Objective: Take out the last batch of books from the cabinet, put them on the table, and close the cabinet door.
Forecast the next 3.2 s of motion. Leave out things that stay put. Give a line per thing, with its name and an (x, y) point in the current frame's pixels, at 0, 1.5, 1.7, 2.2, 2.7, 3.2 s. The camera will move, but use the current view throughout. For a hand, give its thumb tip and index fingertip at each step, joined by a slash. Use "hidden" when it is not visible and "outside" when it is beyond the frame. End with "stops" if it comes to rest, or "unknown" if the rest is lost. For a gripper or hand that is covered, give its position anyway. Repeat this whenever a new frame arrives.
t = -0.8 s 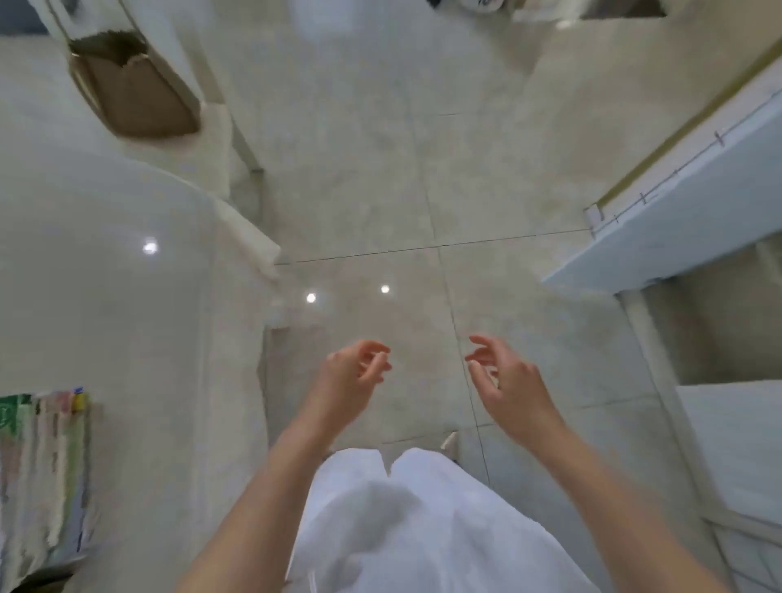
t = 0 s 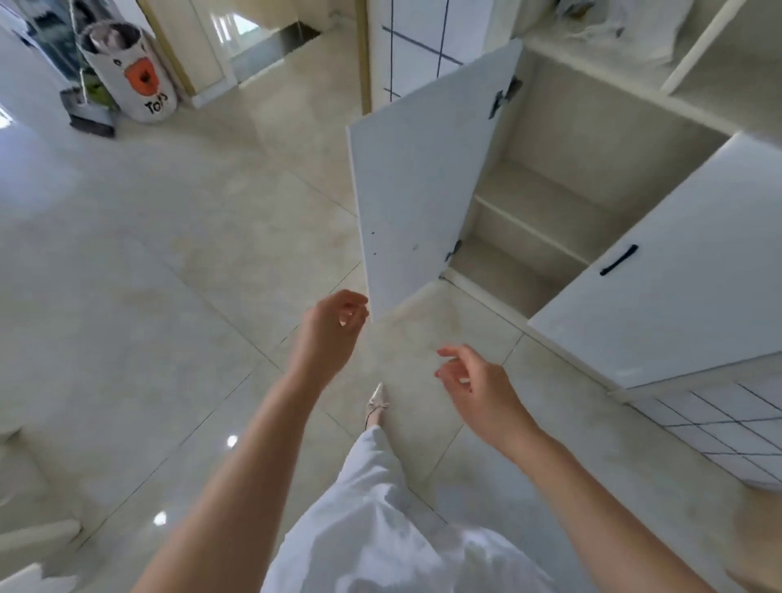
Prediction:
white cabinet door with black handle: (422, 181) (462, 221) (468, 231) (488, 227) (485, 224) (490, 220)
left hand: (361, 312)/(370, 305) (473, 141)/(477, 94) (511, 139)/(522, 97) (624, 136)/(618, 120) (649, 117)/(637, 95) (627, 104)/(635, 76)
right hand: (442, 368)/(436, 354) (429, 171)/(447, 174) (480, 188)/(486, 184) (656, 195)/(656, 165) (667, 187)/(682, 138) (712, 140)/(706, 114)

